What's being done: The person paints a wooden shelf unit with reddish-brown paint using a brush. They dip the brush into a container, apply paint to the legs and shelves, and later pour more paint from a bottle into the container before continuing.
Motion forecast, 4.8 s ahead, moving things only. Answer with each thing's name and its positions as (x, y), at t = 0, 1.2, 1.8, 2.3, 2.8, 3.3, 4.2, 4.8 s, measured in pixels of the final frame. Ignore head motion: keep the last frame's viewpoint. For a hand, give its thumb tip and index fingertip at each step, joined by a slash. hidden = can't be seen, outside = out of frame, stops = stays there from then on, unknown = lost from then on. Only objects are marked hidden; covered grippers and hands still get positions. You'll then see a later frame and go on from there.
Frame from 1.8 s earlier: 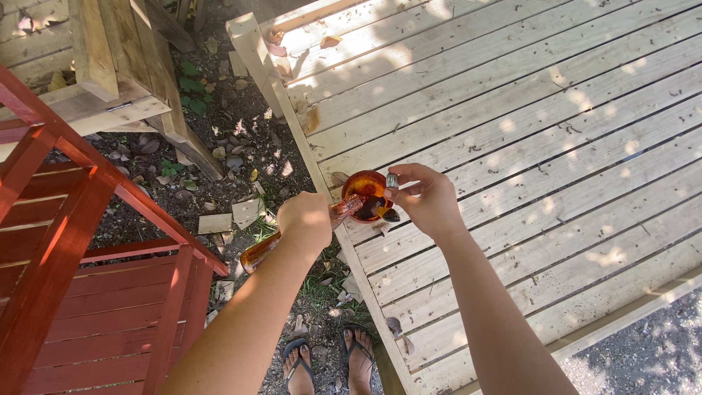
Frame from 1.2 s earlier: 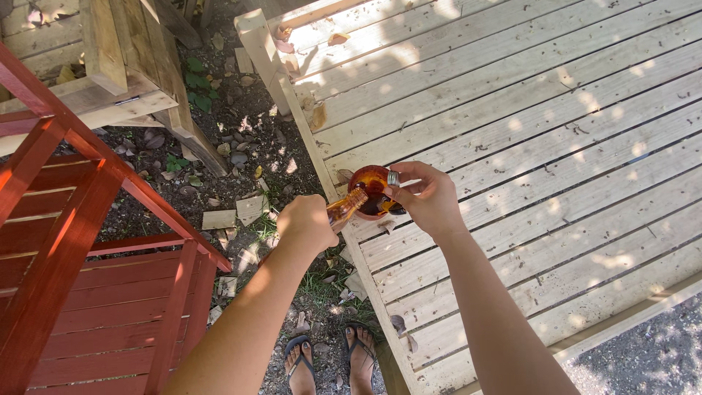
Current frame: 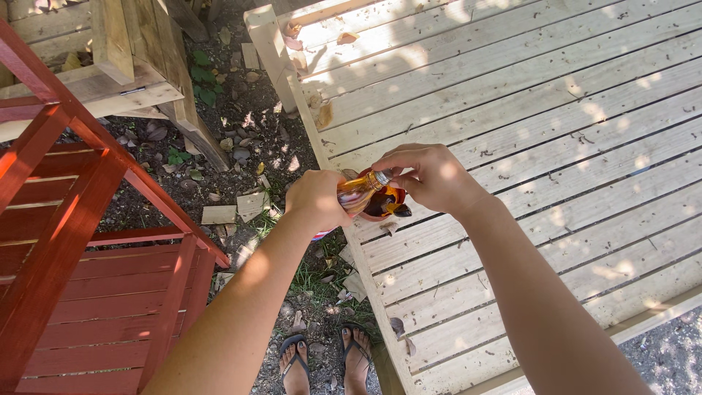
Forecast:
glass bottle of amber liquid: (347, 201) (350, 206) (399, 239) (446, 231) (432, 227) (457, 227) (457, 227) hidden
small silver bottle cap: (383, 176) (392, 190) (440, 223) (454, 223) (470, 223) (486, 222) (486, 222) hidden
red-stained cut plastic paint cup: (377, 197) (377, 197) (377, 197) (377, 197) (375, 198) (382, 196) (256, 302) outside
paintbrush with yellow and black handle: (391, 206) (391, 206) (391, 206) (391, 206) (391, 206) (391, 206) (321, 282) outside
left hand: (349, 226)/(344, 196) (352, 226)/(350, 196) (395, 256)/(395, 226) (372, 247)/(361, 225) (376, 238)/(339, 186) (393, 222)/(362, 184) (334, 304)/(255, 256) outside
right hand: (394, 183)/(372, 166) (395, 198)/(386, 171) (437, 228)/(435, 208) (458, 230)/(458, 222) (434, 214)/(430, 209) (394, 247)/(398, 211) (340, 276)/(332, 251) outside/(176, 394)

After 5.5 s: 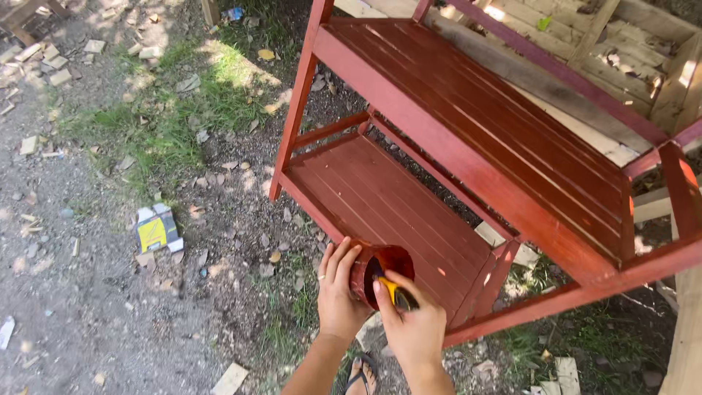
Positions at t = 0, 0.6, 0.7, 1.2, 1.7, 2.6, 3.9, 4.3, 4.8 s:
red-stained cut plastic paint cup: (380, 275) (368, 234) (364, 234) (343, 223) (342, 215) (336, 223) (352, 205) (352, 162) (362, 133)
paintbrush with yellow and black handle: (388, 289) (381, 232) (377, 230) (366, 241) (347, 217) (366, 225) (415, 235) (425, 189) (437, 157)
left hand: (379, 285)/(357, 246) (365, 254)/(357, 210) (359, 261)/(353, 216) (336, 245)/(337, 199) (344, 253)/(339, 197) (328, 258)/(336, 204) (350, 242)/(347, 196) (357, 191)/(345, 154) (372, 145)/(357, 112)
right hand: (381, 283)/(391, 274) (382, 244)/(387, 240) (377, 247)/(381, 245) (382, 253)/(378, 262) (351, 253)/(366, 240) (372, 249)/(381, 240) (432, 252)/(430, 248) (443, 196)/(440, 195) (445, 147)/(447, 151)

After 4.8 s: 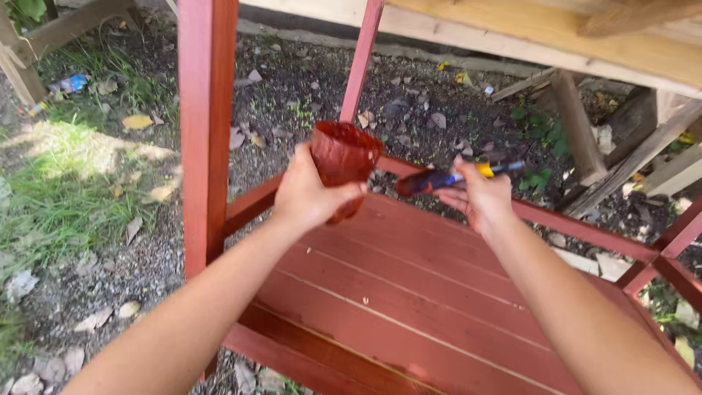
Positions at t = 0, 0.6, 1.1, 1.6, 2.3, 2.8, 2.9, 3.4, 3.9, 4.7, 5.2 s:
red-stained cut plastic paint cup: (342, 170) (316, 155) (318, 209) (299, 236) (300, 231) (306, 225) (307, 225) (311, 220) (378, 196) (480, 226) (489, 225)
paintbrush with yellow and black handle: (457, 176) (391, 176) (376, 179) (365, 184) (367, 186) (362, 180) (368, 183) (390, 189) (486, 225) (620, 274) (613, 277)
left hand: (363, 185)/(316, 144) (331, 162)/(293, 127) (330, 227)/(298, 181) (319, 256)/(275, 206) (322, 249)/(278, 202) (326, 242)/(282, 200) (326, 243)/(282, 200) (330, 237)/(284, 196) (395, 220)/(350, 165) (482, 253)/(464, 195) (492, 254)/(483, 198)
right hand: (457, 160)/(458, 165) (385, 167)/(389, 171) (364, 174)/(367, 175) (358, 179)/(364, 178) (358, 181)/(364, 179) (356, 175)/(363, 174) (362, 178)/(368, 177) (386, 182)/(392, 182) (481, 217)/(489, 222) (612, 269)/(624, 268) (603, 285)/(608, 273)

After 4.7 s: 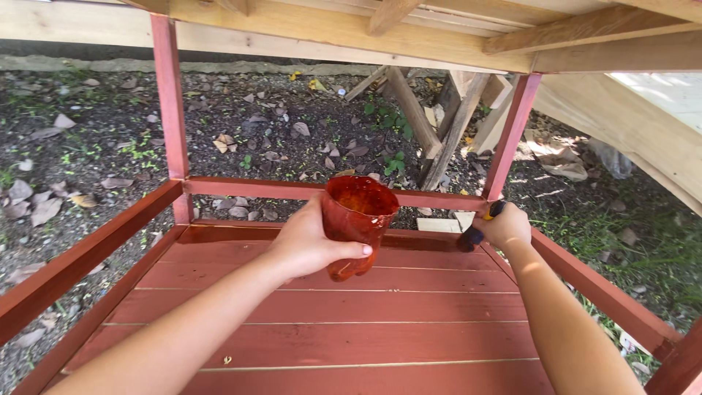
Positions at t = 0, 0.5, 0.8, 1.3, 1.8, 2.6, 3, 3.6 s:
red-stained cut plastic paint cup: (355, 225) (363, 221) (367, 220) (372, 219) (370, 210) (368, 202) (361, 200) (343, 198)
paintbrush with yellow and black handle: (482, 224) (476, 229) (492, 231) (473, 229) (487, 225) (491, 221) (492, 221) (456, 217)
left hand: (363, 251)/(335, 200) (371, 249)/(353, 198) (375, 248)/(353, 194) (381, 248)/(355, 193) (377, 242)/(350, 179) (376, 235)/(347, 179) (369, 231)/(340, 179) (353, 230)/(320, 177)
right hand: (475, 222)/(483, 218) (471, 238)/(473, 226) (482, 237)/(486, 227) (474, 238)/(470, 224) (481, 232)/(480, 221) (484, 228)/(482, 217) (483, 228)/(480, 216) (448, 224)/(451, 217)

